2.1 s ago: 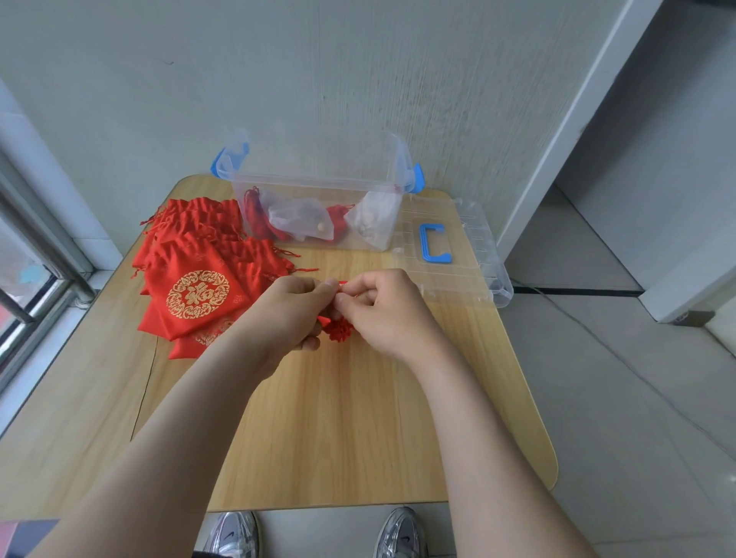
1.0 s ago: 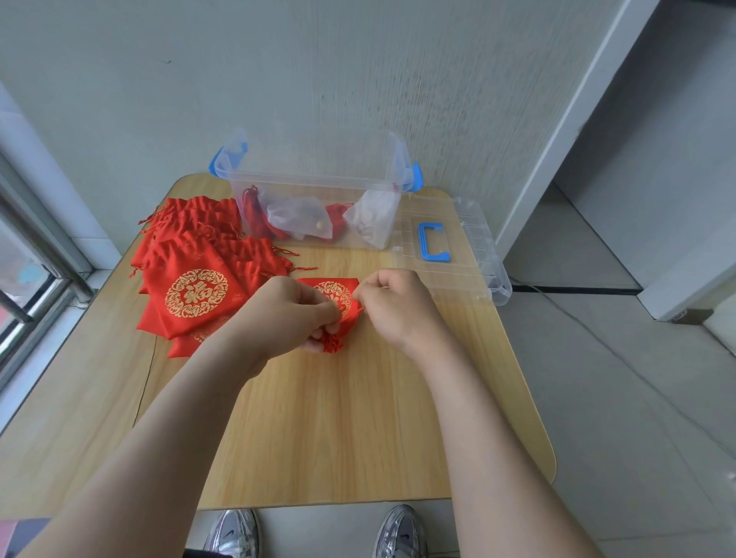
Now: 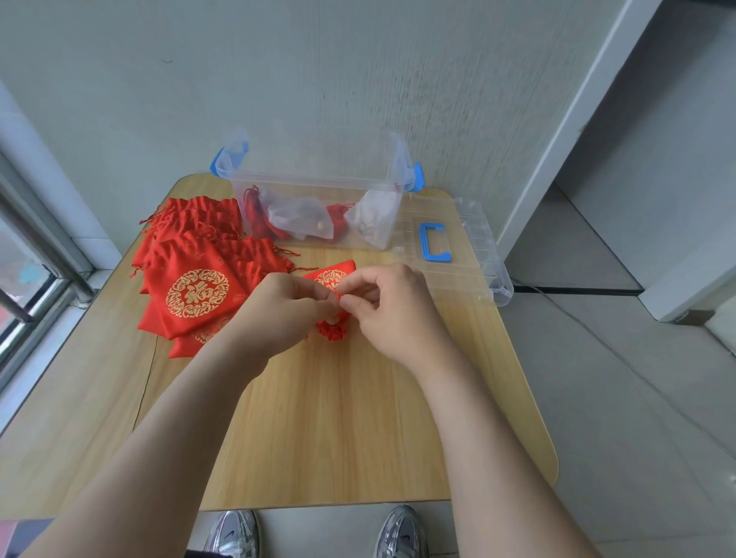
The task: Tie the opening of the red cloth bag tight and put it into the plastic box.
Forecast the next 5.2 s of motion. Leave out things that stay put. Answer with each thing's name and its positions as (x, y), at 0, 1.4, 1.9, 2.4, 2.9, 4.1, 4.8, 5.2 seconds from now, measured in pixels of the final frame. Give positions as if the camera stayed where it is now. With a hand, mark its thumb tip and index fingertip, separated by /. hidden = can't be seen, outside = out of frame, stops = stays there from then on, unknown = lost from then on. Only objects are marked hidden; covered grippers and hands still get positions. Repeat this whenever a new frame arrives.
red drawstring cloth bag: (331, 288) (345, 295) (368, 278) (366, 282) (354, 296) (344, 300) (349, 301) (355, 295)
left hand: (334, 304)/(339, 316) (343, 307)/(336, 287) (336, 305)/(339, 287) (353, 293)/(356, 286) (333, 280)/(330, 311) (313, 267)/(318, 293) (293, 249)/(318, 261) (285, 275)/(302, 262)
right hand: (345, 298)/(334, 293) (357, 298)/(339, 300) (353, 309)/(351, 305) (355, 297)/(353, 291) (359, 301)/(355, 295) (344, 308)/(352, 319) (345, 299)/(347, 294) (375, 263)/(382, 246)

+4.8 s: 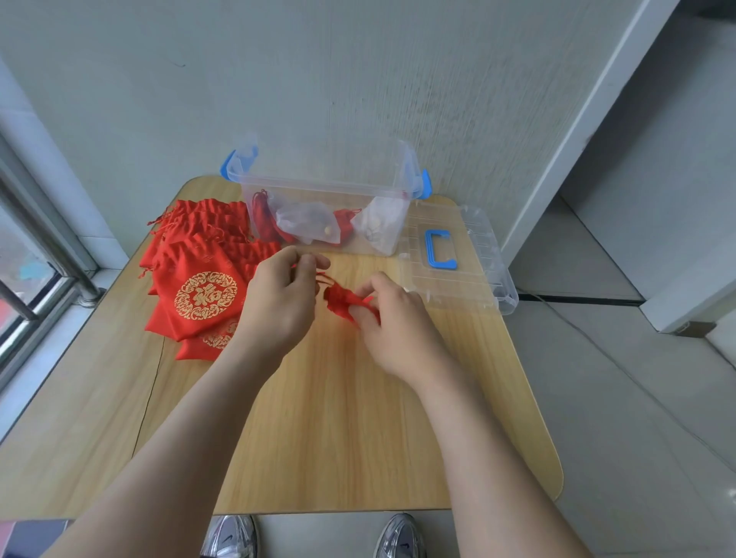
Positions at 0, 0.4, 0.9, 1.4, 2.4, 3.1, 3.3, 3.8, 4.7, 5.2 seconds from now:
red drawstring cloth bag: (357, 306) (363, 301) (355, 214) (361, 155) (363, 208) stops
red drawstring cloth bag: (204, 290) (204, 290) (204, 290) (204, 290) (197, 292) (227, 301) (234, 292) (319, 270) (335, 273) (336, 258)
left hand: (303, 254)/(327, 266) (294, 279)/(311, 267) (309, 294)/(326, 286) (326, 296)/(338, 299) (255, 287)/(211, 260) (225, 303)/(202, 254) (231, 290)/(212, 220) (303, 255)/(312, 243) (295, 225)/(319, 223) (293, 217)/(319, 216)
right hand: (352, 304)/(355, 299) (383, 270)/(391, 252) (377, 194)/(376, 174) (384, 149)/(371, 129) (327, 269)/(304, 256) (331, 292)/(310, 280) (328, 294)/(316, 279) (344, 258)/(335, 253) (390, 233)/(385, 225) (384, 252)/(385, 242)

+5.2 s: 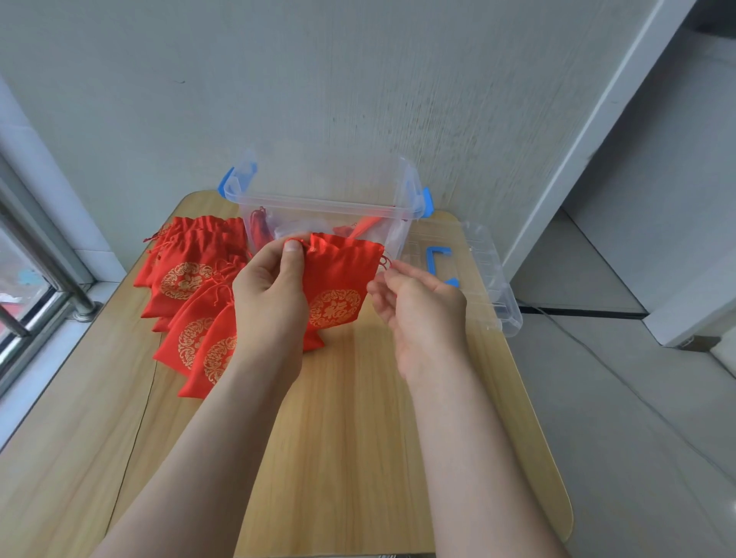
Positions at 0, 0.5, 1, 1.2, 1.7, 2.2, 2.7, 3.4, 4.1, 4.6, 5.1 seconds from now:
red drawstring cloth bag: (335, 283) (344, 287) (345, 297) (344, 302) (366, 308) (363, 336) (364, 336) (358, 329) (351, 339) stops
left hand: (291, 242)/(318, 240) (286, 243)/(306, 239) (269, 263)/(285, 252) (266, 269)/(284, 258) (292, 274)/(309, 260) (342, 287)/(356, 289) (354, 288)/(367, 293) (348, 311)/(351, 317) (352, 297)/(360, 314) (347, 303)/(349, 329) (349, 312)/(352, 333)
right hand: (385, 276)/(385, 265) (409, 255)/(392, 269) (446, 271)/(421, 277) (456, 279)/(431, 283) (445, 271)/(440, 282) (365, 299)/(360, 291) (359, 301)/(357, 313) (382, 299)/(353, 290) (357, 301)/(356, 248) (371, 304)/(351, 293) (350, 322)/(344, 311)

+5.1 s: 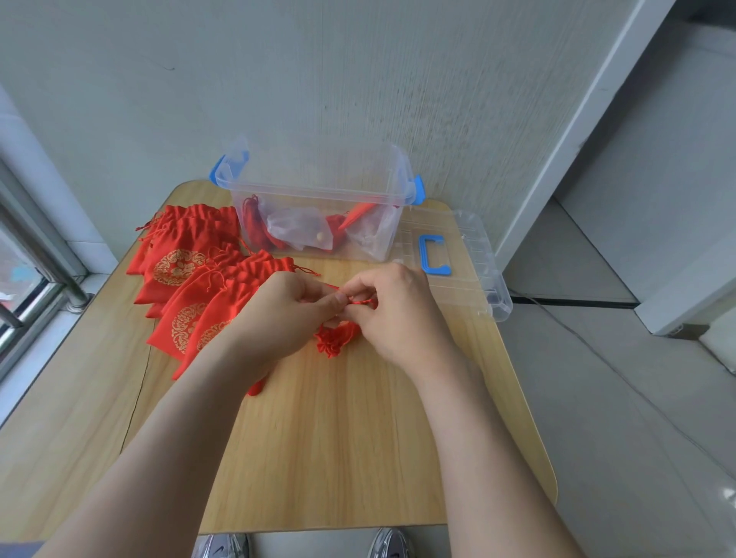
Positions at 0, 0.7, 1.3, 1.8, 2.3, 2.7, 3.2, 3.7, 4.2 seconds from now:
red drawstring cloth bag: (343, 322) (351, 308) (356, 305) (354, 304) (357, 305) (352, 301) (354, 305) (348, 307) (346, 310)
left hand: (340, 296)/(344, 317) (331, 313)/(350, 311) (340, 304)/(343, 318) (296, 329)/(303, 348) (337, 330)/(347, 317) (340, 331)/(343, 330) (350, 303)/(327, 330) (336, 293)/(325, 327) (339, 269)/(341, 289)
right hand: (341, 306)/(335, 295) (365, 299)/(369, 318) (361, 304)/(362, 312) (410, 332)/(413, 321) (389, 340)/(381, 321) (385, 333)/(369, 332) (368, 308)/(368, 310) (356, 301)/(355, 317) (354, 301)/(355, 310)

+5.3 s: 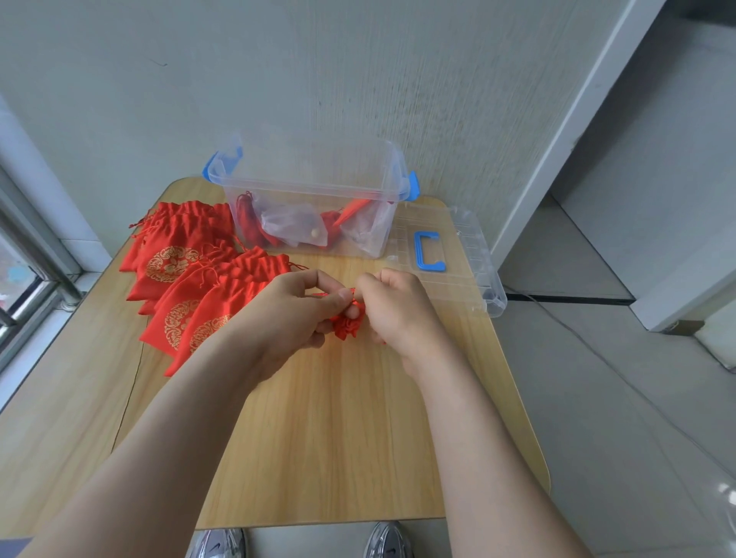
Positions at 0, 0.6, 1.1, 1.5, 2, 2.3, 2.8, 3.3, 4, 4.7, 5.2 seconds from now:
red drawstring cloth bag: (347, 314) (345, 304) (343, 311) (335, 300) (333, 293) (335, 294) (342, 295) (366, 286) (346, 298) (342, 310) (336, 305)
left hand: (348, 297)/(346, 305) (339, 307)/(342, 323) (345, 306)/(343, 326) (334, 300)/(336, 315) (334, 303)/(334, 315) (334, 306)/(341, 313) (335, 301)/(328, 285) (338, 299)/(346, 292) (332, 286)/(322, 306) (344, 271)/(345, 292) (324, 266)/(326, 287)
right hand: (360, 284)/(361, 298) (369, 281)/(361, 284) (358, 275)/(362, 262) (353, 301)/(337, 295) (336, 313)/(327, 302) (342, 307)/(329, 304) (355, 298)/(344, 298) (351, 299)/(351, 298) (348, 298)/(341, 295) (345, 298)/(343, 300) (347, 297)/(340, 289)

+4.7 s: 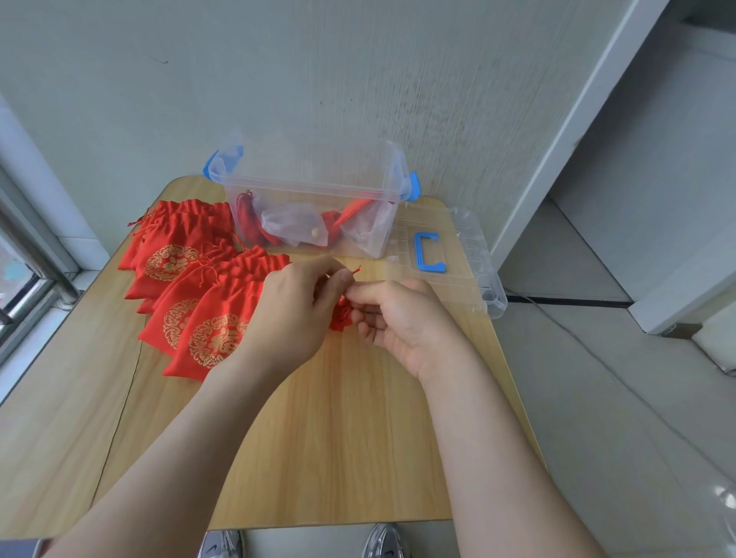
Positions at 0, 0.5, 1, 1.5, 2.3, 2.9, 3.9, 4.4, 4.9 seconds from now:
red drawstring cloth bag: (343, 309) (337, 305) (339, 300) (347, 301) (353, 231) (338, 164) (338, 201) stops
red drawstring cloth bag: (222, 322) (222, 322) (222, 322) (222, 322) (222, 322) (222, 322) (218, 323) (218, 332) (326, 344)
left hand: (345, 271)/(345, 291) (324, 266)/(327, 286) (315, 273)/(320, 290) (318, 264)/(329, 287) (291, 305)/(303, 290) (302, 300)/(309, 296) (263, 312)/(219, 297) (242, 289)/(236, 288) (291, 310)/(315, 298)
right hand: (346, 297)/(343, 300) (348, 296)/(341, 288) (352, 307)/(356, 309) (339, 317)/(353, 307) (352, 237)/(368, 194) (348, 161)/(354, 132) (304, 336)/(297, 306) (300, 330)/(303, 305) (352, 308)/(352, 299)

